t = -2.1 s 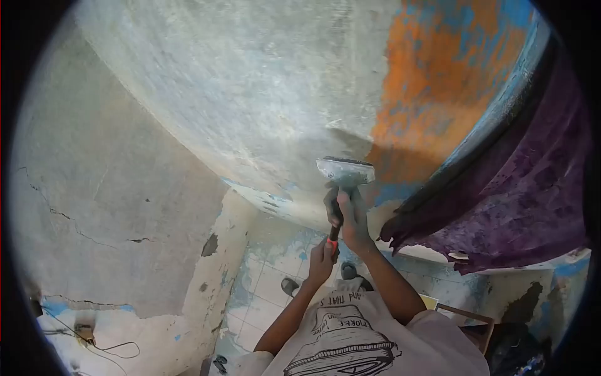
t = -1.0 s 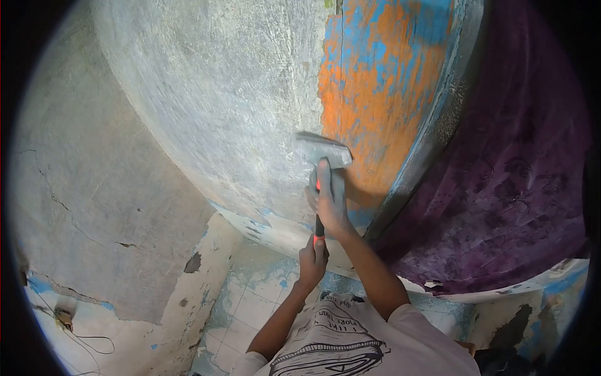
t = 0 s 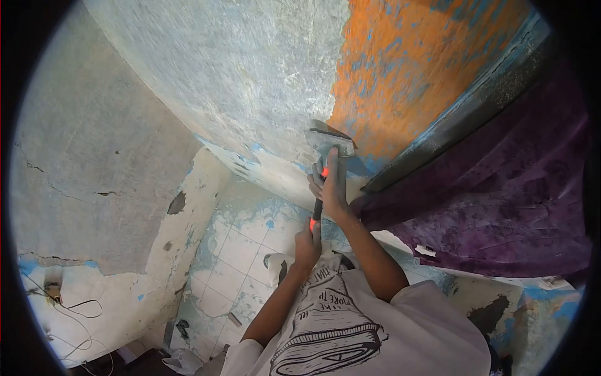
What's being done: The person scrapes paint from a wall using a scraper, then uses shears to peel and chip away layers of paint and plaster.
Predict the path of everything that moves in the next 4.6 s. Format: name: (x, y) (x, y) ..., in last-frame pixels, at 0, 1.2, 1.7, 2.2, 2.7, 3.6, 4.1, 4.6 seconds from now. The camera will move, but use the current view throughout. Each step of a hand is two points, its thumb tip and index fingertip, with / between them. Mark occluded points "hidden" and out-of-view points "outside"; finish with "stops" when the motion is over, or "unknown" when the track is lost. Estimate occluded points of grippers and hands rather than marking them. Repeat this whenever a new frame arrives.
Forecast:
paint scraper with black and orange handle: (320, 196) (320, 195) (324, 178) (324, 195) (320, 188) (321, 173) (303, 213) (314, 210)
left hand: (318, 221)/(316, 221) (319, 215)/(316, 218) (323, 205)/(320, 206) (323, 216)/(317, 214) (322, 216)/(318, 219) (323, 203)/(319, 207) (289, 231)/(294, 247) (309, 225)/(306, 236)
right hand: (332, 147)/(317, 165) (334, 144)/(322, 169) (342, 124)/(323, 150) (338, 150)/(325, 175) (335, 135)/(321, 161) (336, 124)/(322, 149) (318, 175)/(308, 192) (332, 171)/(321, 189)

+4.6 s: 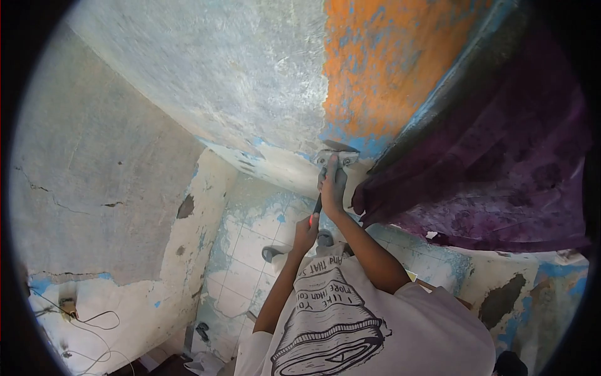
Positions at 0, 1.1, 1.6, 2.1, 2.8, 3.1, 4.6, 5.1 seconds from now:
left hand: (317, 214)/(315, 225) (316, 207)/(316, 225) (314, 208)/(312, 226) (312, 209)/(310, 226) (311, 204)/(310, 223) (313, 202)/(311, 222) (312, 203)/(308, 220) (308, 203)/(303, 220)
right hand: (335, 155)/(325, 175) (329, 147)/(323, 167) (330, 149)/(324, 170) (328, 150)/(322, 171) (327, 148)/(321, 169) (329, 144)/(323, 166) (321, 149)/(321, 168) (304, 159)/(313, 164)

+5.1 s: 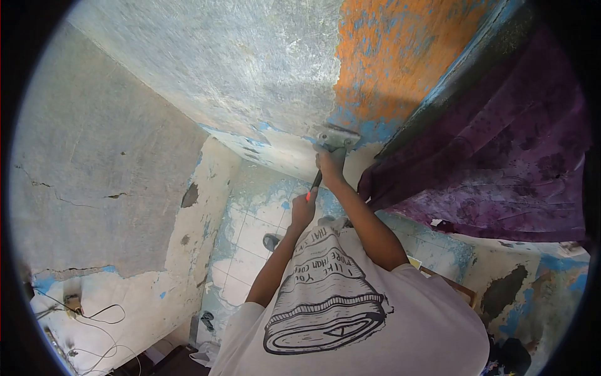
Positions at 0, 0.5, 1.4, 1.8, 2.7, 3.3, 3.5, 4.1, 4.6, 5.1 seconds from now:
left hand: (315, 188)/(311, 205) (315, 190)/(312, 208) (311, 195)/(306, 214) (316, 192)/(311, 211) (314, 193)/(308, 210) (316, 194)/(311, 212) (318, 189)/(314, 208) (320, 197)/(317, 216) (319, 193)/(318, 213) (317, 196)/(317, 218)
right hand: (312, 143)/(321, 149) (318, 142)/(320, 153) (335, 140)/(327, 160) (334, 138)/(328, 157) (335, 136)/(330, 156) (333, 137)/(329, 158) (332, 130)/(330, 152) (333, 139)/(332, 160) (327, 131)/(327, 153) (316, 151)/(320, 159)

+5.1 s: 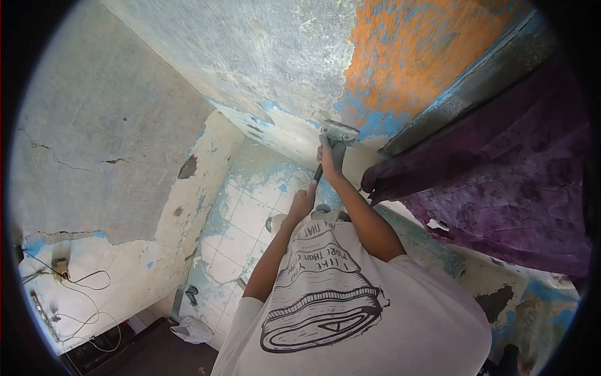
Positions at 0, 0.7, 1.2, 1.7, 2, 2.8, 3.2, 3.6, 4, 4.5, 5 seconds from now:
paint scraper with black and orange handle: (320, 169) (322, 171) (321, 165) (317, 179) (321, 188) (355, 201) (410, 175) (404, 184) (399, 176) (386, 179) (379, 175)
left hand: (315, 182)/(311, 204) (315, 183)/(313, 205) (313, 176)/(314, 201) (311, 195)/(311, 215) (319, 203)/(324, 223) (342, 194)/(347, 181) (397, 166)/(397, 152) (415, 166)/(398, 171) (414, 151)/(401, 161) (400, 145)/(393, 159) (392, 147)/(387, 161)
right hand: (319, 135)/(322, 144) (322, 137)/(326, 146) (319, 128)/(322, 140) (317, 154)/(316, 158) (321, 166)/(319, 164) (374, 227)/(362, 209) (428, 207)/(427, 203) (421, 226)/(430, 236) (410, 213)/(413, 227) (380, 207)/(393, 225) (378, 191)/(389, 209)

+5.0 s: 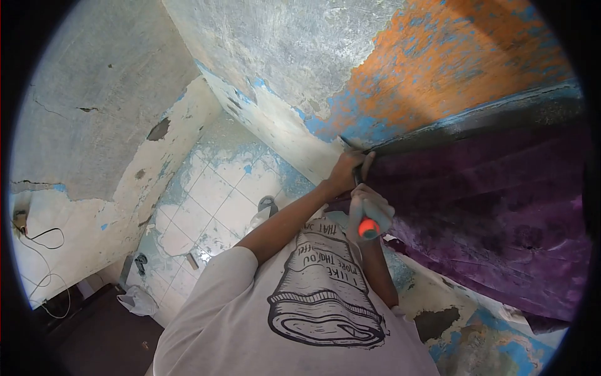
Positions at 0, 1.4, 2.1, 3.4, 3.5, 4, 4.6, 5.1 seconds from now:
paint scraper with black and orange handle: (359, 180) (353, 178) (349, 175) (387, 207) (388, 209) (386, 197) (372, 190) (363, 192)
left hand: (376, 155)/(367, 167) (369, 151)/(361, 163) (363, 150)/(357, 161) (396, 198)/(387, 194) (395, 198)/(387, 195) (397, 173)/(388, 179) (384, 162)/(378, 174) (379, 159)/(373, 172)
right hand: (357, 196)/(365, 216) (344, 201)/(353, 219) (335, 194)/(348, 212) (397, 234)/(392, 248) (405, 237)/(399, 250) (400, 233)/(400, 237) (372, 213)/(382, 231) (354, 224)/(364, 239)

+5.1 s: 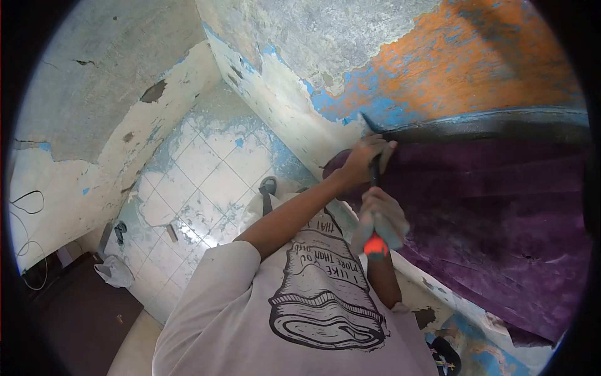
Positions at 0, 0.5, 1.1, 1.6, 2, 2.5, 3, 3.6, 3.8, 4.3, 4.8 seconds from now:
paint scraper with black and orange handle: (374, 175) (365, 166) (369, 169) (356, 169) (351, 159) (371, 176) (356, 167) (360, 168) (349, 158) (358, 167) (355, 175)
left hand: (392, 144)/(383, 156) (381, 137)/(373, 150) (383, 140)/(376, 153) (375, 138)/(367, 150) (364, 137)/(358, 148) (390, 144)/(380, 157) (372, 141)/(365, 152) (377, 140)/(370, 153) (362, 139)/(356, 150) (375, 136)/(369, 149) (379, 141)/(371, 154)
right hand: (367, 206)/(373, 225) (358, 193)/(366, 215) (356, 195)/(364, 215) (341, 189)/(352, 207) (348, 179)/(352, 197) (354, 207)/(364, 225) (344, 188)/(352, 207) (339, 190)/(349, 209) (333, 181)/(343, 198) (330, 194)/(344, 214) (331, 205)/(341, 220)

